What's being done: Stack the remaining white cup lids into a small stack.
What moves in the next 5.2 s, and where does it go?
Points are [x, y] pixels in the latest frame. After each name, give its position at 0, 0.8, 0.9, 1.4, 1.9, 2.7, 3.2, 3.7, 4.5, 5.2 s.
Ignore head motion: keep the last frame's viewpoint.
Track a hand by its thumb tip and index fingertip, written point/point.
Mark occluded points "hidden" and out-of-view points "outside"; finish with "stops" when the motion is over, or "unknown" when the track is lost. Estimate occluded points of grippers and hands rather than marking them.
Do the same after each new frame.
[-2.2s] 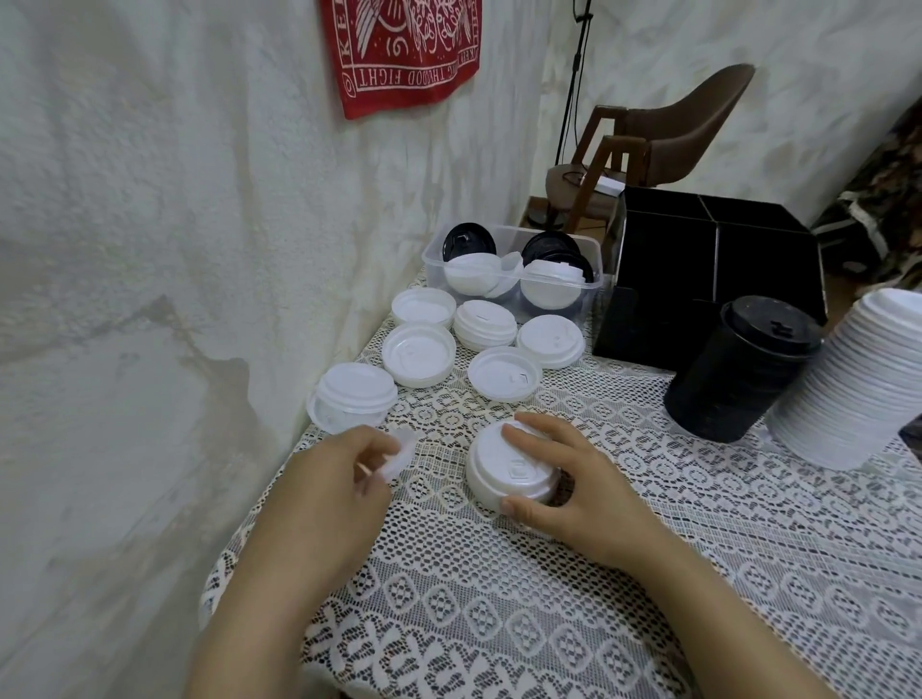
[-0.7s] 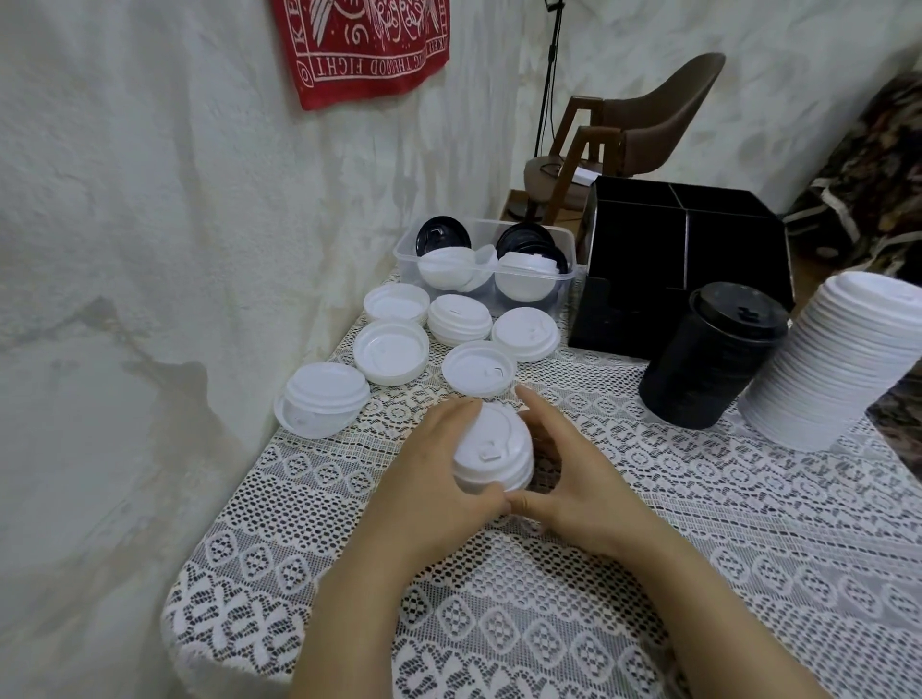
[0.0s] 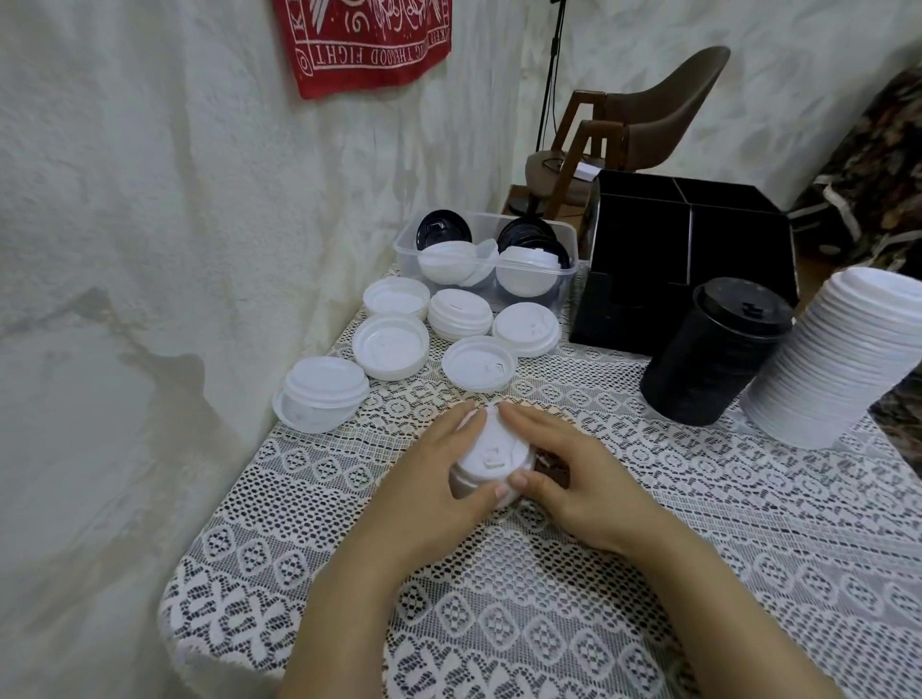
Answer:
white cup lid: [478, 363] [489, 365] [519, 358] [557, 402] [492, 420] [486, 443] [486, 445] [487, 443] [488, 444] hidden
white cup lid: [324, 383] [324, 383] [324, 383] [324, 383] [324, 383] [324, 383] [324, 383] [367, 423] [399, 430] [493, 439]
left hand: [507, 478]/[488, 394] [503, 483]/[486, 400] [504, 482]/[487, 400] [502, 486]/[486, 403] [519, 504]/[455, 374] [468, 459]/[457, 383] [322, 465]/[326, 435] [338, 422]/[334, 383] [419, 461]/[373, 382] [512, 474]/[468, 381]
right hand: [506, 474]/[498, 403] [508, 378]/[500, 381] [547, 362]/[537, 357] [561, 424]/[562, 357] [496, 468]/[477, 396] [473, 490]/[467, 419] [479, 491]/[469, 423] [478, 492]/[467, 425] [480, 495]/[485, 413] [490, 491]/[497, 389]

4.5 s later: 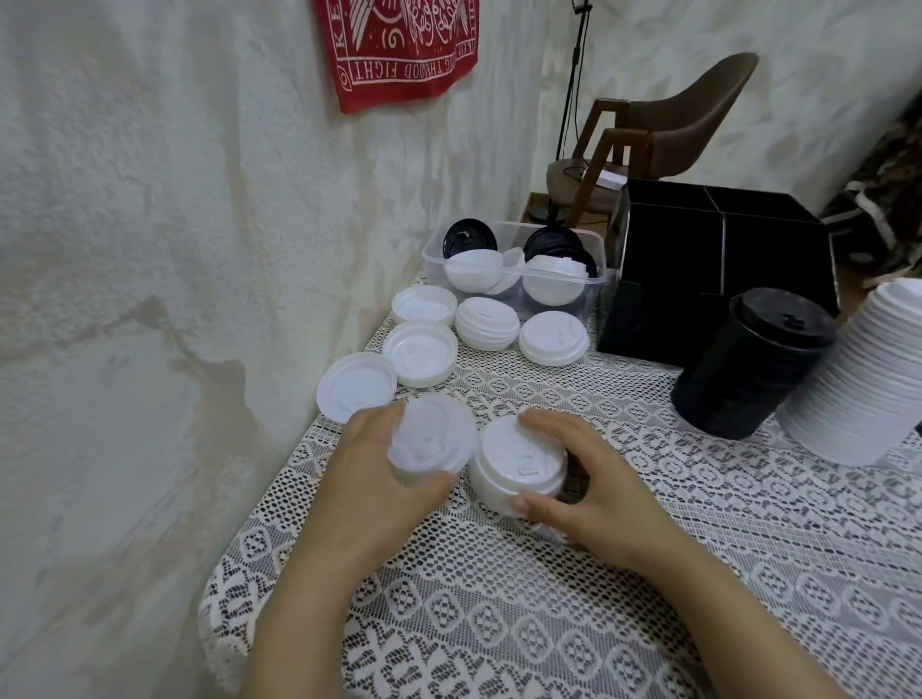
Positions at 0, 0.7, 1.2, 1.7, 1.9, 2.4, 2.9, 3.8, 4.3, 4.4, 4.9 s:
stack of white cup lids: [517, 467] [525, 469] [523, 469] [489, 445] [477, 444] [487, 439] [487, 438] [487, 438] [480, 440] stops
white cup lid: [431, 437] [524, 448] [522, 449] [490, 425] [477, 424] [487, 423] [487, 423] [487, 422] hidden hidden hidden
white cup lid: [553, 334] [553, 334] [553, 334] [553, 334] [553, 334] [553, 334] [548, 344] [527, 362] [482, 412] stops
left hand: [451, 469]/[405, 388] [545, 484]/[499, 389] [545, 496]/[502, 389] [487, 484]/[467, 382] [490, 477]/[454, 380] [509, 460]/[467, 381] [510, 460]/[467, 380] [515, 462]/[464, 380] [514, 468]/[435, 367] [507, 469]/[435, 368] [398, 444]/[386, 403]
right hand: [511, 504]/[517, 422] [523, 500]/[529, 397] [540, 482]/[520, 418] [508, 453]/[489, 394] [493, 450]/[474, 394] [544, 367]/[558, 319] [540, 363]/[548, 326] [520, 399]/[536, 349] [475, 459]/[478, 399] [477, 464]/[477, 406] [475, 468]/[475, 415]

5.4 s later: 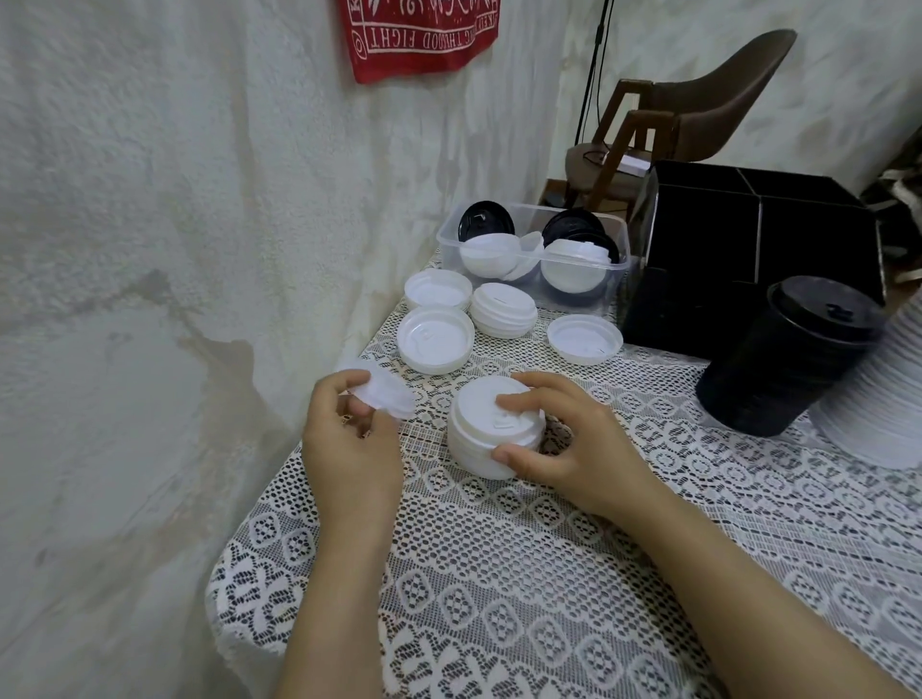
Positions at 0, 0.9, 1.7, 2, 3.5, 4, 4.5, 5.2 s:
white cup lid: [379, 389] [403, 420] [500, 403] [502, 407] [500, 404] [499, 404] hidden hidden
white cup lid: [583, 339] [583, 339] [583, 339] [583, 339] [576, 368] [572, 378] [512, 385] [497, 403]
left hand: [383, 413]/[377, 375] [425, 440]/[371, 377] [523, 436]/[490, 368] [528, 435]/[490, 372] [516, 435]/[493, 385] [518, 435]/[494, 385] [540, 443]/[462, 352] [497, 446]/[471, 364]
right hand: [494, 460]/[493, 405] [507, 459]/[494, 405] [511, 455]/[512, 360] [512, 457]/[505, 371] [612, 362]/[617, 334] [548, 394]/[578, 347] [499, 423]/[504, 356] [489, 453]/[481, 377]

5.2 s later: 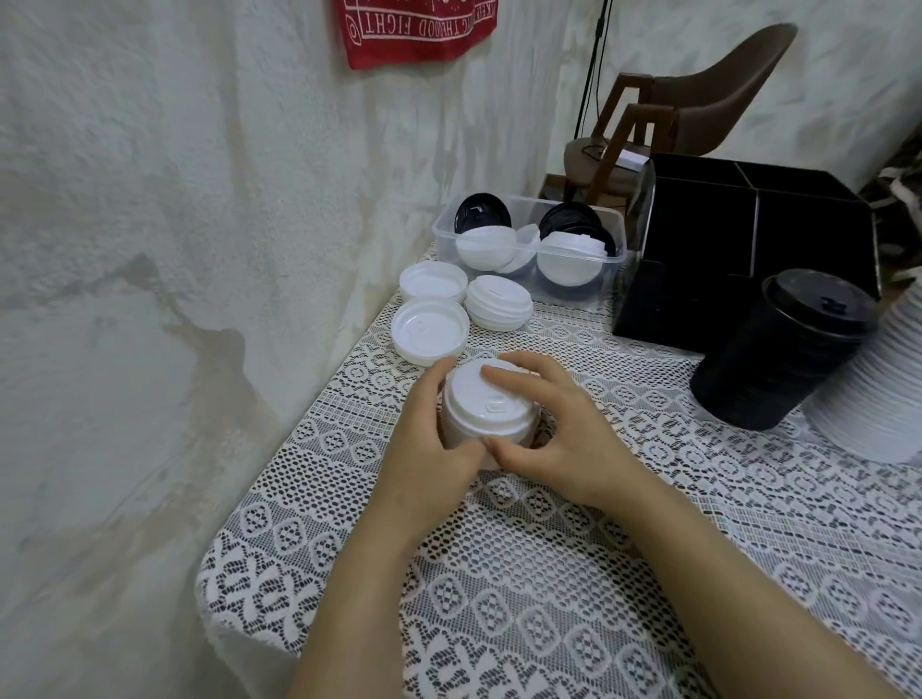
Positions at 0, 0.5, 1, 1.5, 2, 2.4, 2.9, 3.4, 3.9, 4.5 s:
stack of white cup lids: [490, 417] [489, 415] [517, 401] [517, 401] [516, 400] [520, 400] [524, 410] [523, 403] stops
white cup lid: [490, 393] [490, 390] [523, 377] [524, 377] [523, 376] [527, 377] hidden hidden hidden hidden
white cup lid: hidden hidden hidden [402, 383] [405, 382] [448, 363] [512, 349] [524, 373] stops
white cup lid: hidden hidden hidden hidden hidden hidden [400, 391] [400, 391] [410, 381] [420, 370]
white cup lid: [429, 329] [429, 329] [428, 322] [404, 397] [407, 393] hidden hidden hidden hidden hidden
left hand: [489, 437]/[465, 356] [423, 374]/[424, 327] [439, 348]/[432, 348] [406, 420]/[355, 365] [441, 402]/[375, 349] [472, 395]/[430, 322] [524, 388]/[491, 311] [526, 397]/[498, 335] [435, 382]/[395, 330] [450, 390]/[378, 345]
right hand: [481, 444]/[475, 369] [473, 476]/[476, 372] [496, 453]/[510, 358] [498, 453]/[512, 357] [497, 452]/[511, 360] [495, 454]/[517, 350] [522, 404]/[544, 342] [539, 410]/[559, 370] [527, 408]/[518, 360] [528, 409]/[517, 361]

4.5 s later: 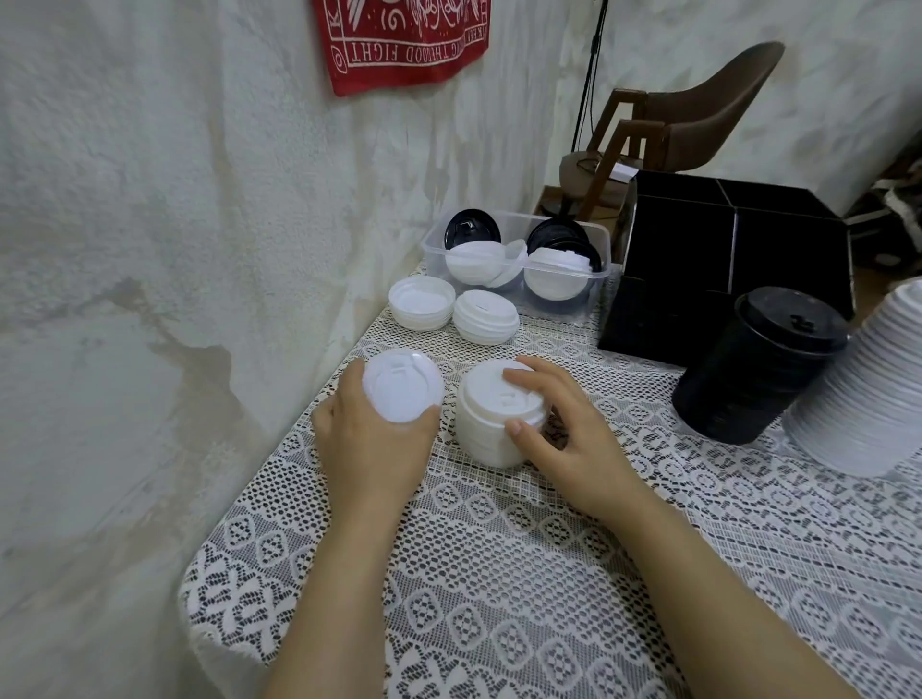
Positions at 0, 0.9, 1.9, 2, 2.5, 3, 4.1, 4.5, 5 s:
white cup lid: [402, 385] [498, 376] [517, 372] [558, 347] [506, 385] [506, 387] [504, 388] [503, 388] [519, 394]
white cup lid: hidden [392, 404] [392, 404] [392, 404] [392, 404] [392, 404] [410, 378] [410, 394] [470, 370]
left hand: [433, 404]/[364, 360] [478, 399]/[454, 347] [502, 426]/[472, 319] [492, 429]/[463, 323] [527, 451]/[468, 353] [478, 422]/[461, 354] [440, 407]/[397, 350] [435, 421]/[383, 349] [487, 412]/[444, 317]
right hand: [506, 423]/[498, 376] [515, 421]/[520, 355] [508, 410]/[531, 334] [541, 382]/[567, 329] [493, 423]/[510, 378] [495, 427]/[506, 388] [497, 431]/[506, 383] [498, 430]/[505, 383] [490, 431]/[521, 343]

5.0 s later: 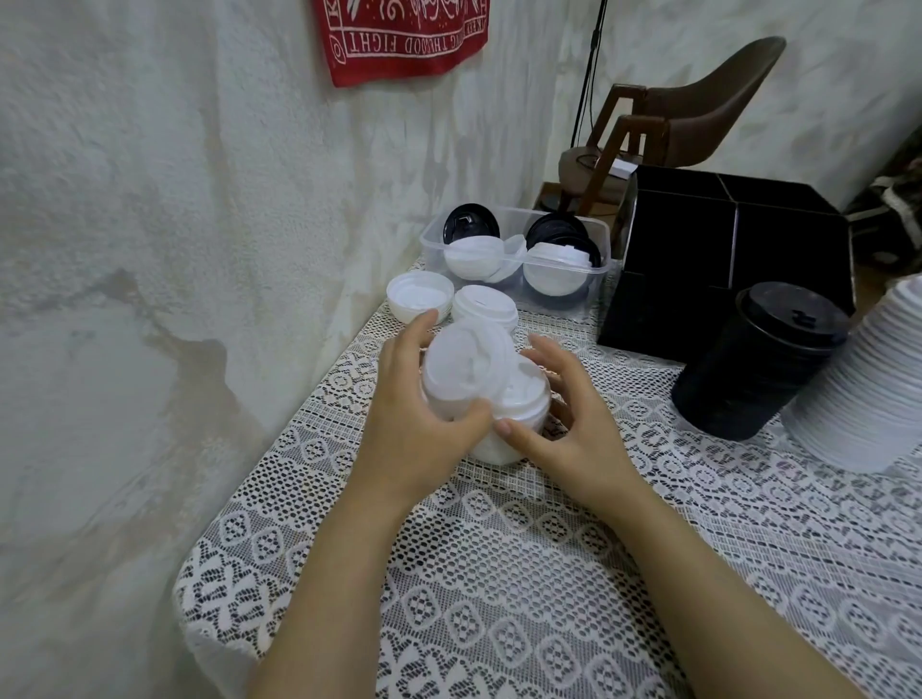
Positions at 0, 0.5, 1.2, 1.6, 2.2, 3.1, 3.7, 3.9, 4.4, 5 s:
stack of white cup lids: [507, 418] [502, 414] [501, 413] [500, 411] [502, 416] [504, 411] [483, 388] [451, 368] [441, 364] [435, 359]
white cup lid: [470, 365] [502, 372] [504, 383] [504, 385] hidden hidden hidden hidden hidden hidden
white cup lid: hidden [389, 412] [389, 412] [415, 409] [495, 346] [507, 379] [484, 359] [448, 341] [436, 333] [430, 330]
left hand: [486, 407]/[443, 311] [499, 410]/[473, 332] [490, 404]/[487, 353] [449, 429]/[384, 358] [514, 391]/[511, 318] [510, 426]/[537, 376] [483, 438]/[505, 352] [452, 415]/[465, 326] [454, 354]/[452, 337] [451, 361]/[456, 336]
right hand: [489, 427]/[521, 338] [509, 414]/[526, 354] [514, 412]/[510, 371] [515, 411]/[513, 369] [514, 413]/[520, 353] [517, 406]/[519, 353] [496, 391]/[497, 336] [459, 366]/[461, 318] [460, 341]/[451, 315] [468, 324]/[492, 288]

